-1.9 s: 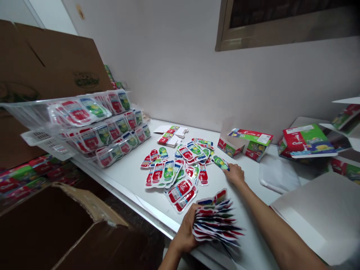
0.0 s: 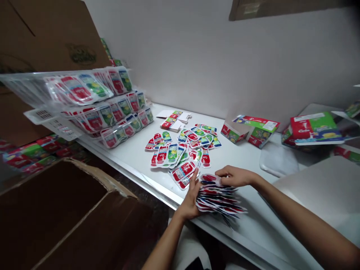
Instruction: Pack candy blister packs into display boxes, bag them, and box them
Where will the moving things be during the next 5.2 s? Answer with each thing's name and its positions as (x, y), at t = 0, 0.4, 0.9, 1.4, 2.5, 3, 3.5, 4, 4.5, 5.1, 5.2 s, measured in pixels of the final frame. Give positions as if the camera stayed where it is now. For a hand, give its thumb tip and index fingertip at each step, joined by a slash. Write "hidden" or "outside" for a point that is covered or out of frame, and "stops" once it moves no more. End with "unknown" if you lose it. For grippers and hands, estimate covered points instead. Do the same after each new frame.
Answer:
stack of red and green candy blister packs: (218, 197) (217, 188) (218, 186) (218, 195) (288, 212) (279, 205) (271, 201) (264, 196) (256, 203) (250, 196) (247, 196)
Cola and Sprite display box: (312, 201) (312, 201) (312, 201) (312, 201) (312, 201) (312, 201) (286, 194) (255, 195) (255, 200) (251, 198) (251, 199)
left hand: (214, 210)/(210, 187) (212, 203)/(204, 176) (216, 208)/(196, 170) (213, 208)/(203, 178) (275, 229)/(268, 185) (300, 174)/(282, 155) (271, 181)/(269, 180) (234, 180)/(234, 181) (232, 178)/(230, 184) (229, 186)/(230, 189) (231, 189)/(231, 184)
right hand: (219, 184)/(227, 184) (251, 194)/(224, 173) (223, 204)/(224, 178) (223, 216)/(227, 180) unknown

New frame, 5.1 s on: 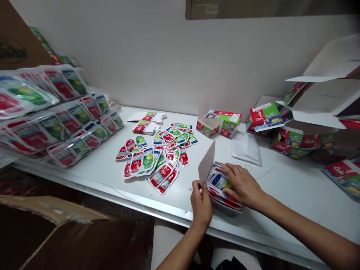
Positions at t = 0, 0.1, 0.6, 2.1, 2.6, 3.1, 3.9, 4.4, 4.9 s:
stack of red and green candy blister packs: (223, 187) (221, 188) (232, 179) (210, 190) (208, 195) (211, 199) (210, 195) (214, 192) (210, 193)
Cola and Sprite display box: (223, 189) (223, 190) (224, 195) (213, 197) (212, 197) (213, 200) (213, 198) stops
left hand: (204, 183)/(205, 186) (205, 186)/(206, 181) (213, 224)/(212, 206) (190, 184)/(190, 176) (192, 183)/(191, 177) (188, 185)/(187, 179) (191, 186)/(190, 179) (201, 186)/(191, 179) (193, 185)/(192, 181)
right hand: (225, 189)/(220, 166) (221, 191)/(216, 169) (220, 202)/(208, 180) (205, 195)/(199, 189) (199, 194)/(197, 194) (195, 191)/(194, 191) (199, 177)/(197, 176) (227, 182)/(225, 184) (213, 196)/(203, 188)

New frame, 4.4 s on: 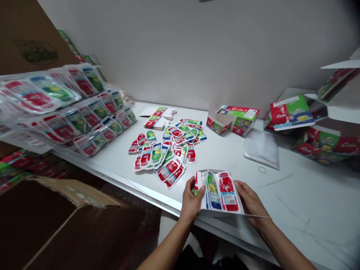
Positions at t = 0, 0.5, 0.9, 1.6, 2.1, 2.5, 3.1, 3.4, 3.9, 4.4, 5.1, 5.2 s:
stack of red and green candy blister packs: (220, 192) (215, 193) (218, 190) (216, 191) (216, 189) (219, 198) (221, 199) (221, 199) (218, 195) (218, 194) (217, 189) (216, 188)
left hand: (206, 185)/(197, 176) (198, 183)/(198, 178) (206, 187)/(199, 177) (207, 189)/(198, 172) (209, 190)/(204, 187) (235, 173)/(229, 177) (239, 177)/(232, 180) (243, 187)/(236, 188) (239, 184)/(238, 182) (207, 186)/(198, 180) (206, 194)/(198, 180) (208, 195)/(199, 179)
right hand: (235, 184)/(233, 185) (218, 197)/(208, 187) (209, 204)/(203, 184) (220, 194)/(213, 181) (223, 191)/(228, 191) (232, 193)/(233, 190) (232, 196)/(237, 192) (231, 200)/(237, 195) (235, 194)/(237, 191) (231, 198)/(230, 196) (241, 216)/(232, 195) (251, 219)/(237, 197)

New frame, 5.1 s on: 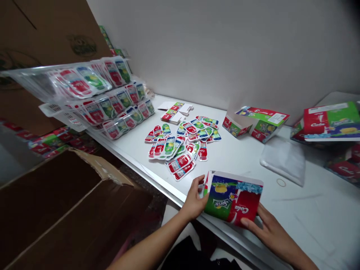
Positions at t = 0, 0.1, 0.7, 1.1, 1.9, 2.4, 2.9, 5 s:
stack of red and green candy blister packs: (225, 189) (225, 189) (220, 202) (218, 202) (219, 202) (221, 199) (223, 199) hidden
Cola and Sprite display box: (232, 199) (227, 200) (220, 200) (218, 201) (219, 201) (222, 199) (223, 200) hidden
right hand: (247, 222)/(240, 199) (258, 227)/(246, 203) (203, 189)/(210, 195) (204, 189)/(210, 192) (205, 183)/(210, 190) (205, 181)/(210, 188) (212, 174)/(215, 165) (292, 183)/(298, 190)

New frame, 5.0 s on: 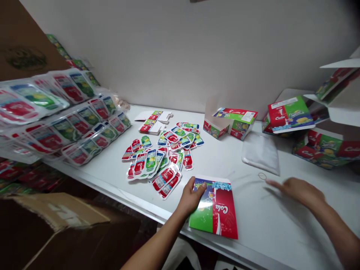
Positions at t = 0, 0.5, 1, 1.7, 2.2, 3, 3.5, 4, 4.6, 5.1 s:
Cola and Sprite display box: hidden (214, 207) (216, 209) (217, 217) (218, 218) (218, 216) (218, 215) (217, 215) (215, 215) (223, 198)
thin adhesive backing strip: hidden (213, 180) (222, 179) (236, 177) (236, 177) hidden hidden hidden hidden hidden
right hand: (272, 179)/(279, 184) (226, 170)/(228, 179) unknown

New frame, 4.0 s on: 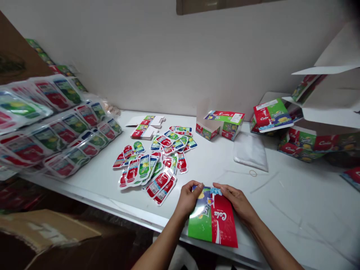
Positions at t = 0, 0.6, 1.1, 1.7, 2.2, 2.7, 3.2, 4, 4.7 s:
Cola and Sprite display box: (213, 215) (211, 216) (217, 197) (214, 194) (214, 195) (216, 199) stops
clear plastic bag: (250, 151) (250, 151) (250, 151) (250, 151) (249, 146) (241, 139) (222, 125) (218, 156) (210, 144)
left hand: (204, 184)/(202, 187) (203, 187)/(201, 189) (198, 181)/(200, 170) (207, 181)/(208, 178) (208, 180)/(210, 179) (216, 160)/(199, 137) (209, 156)/(205, 145) (199, 154)/(197, 167) (189, 148)/(185, 139)
right hand: (221, 187)/(214, 185) (223, 193)/(219, 194) (240, 239)/(236, 220) (249, 172)/(243, 170) (260, 138)/(258, 141) unknown

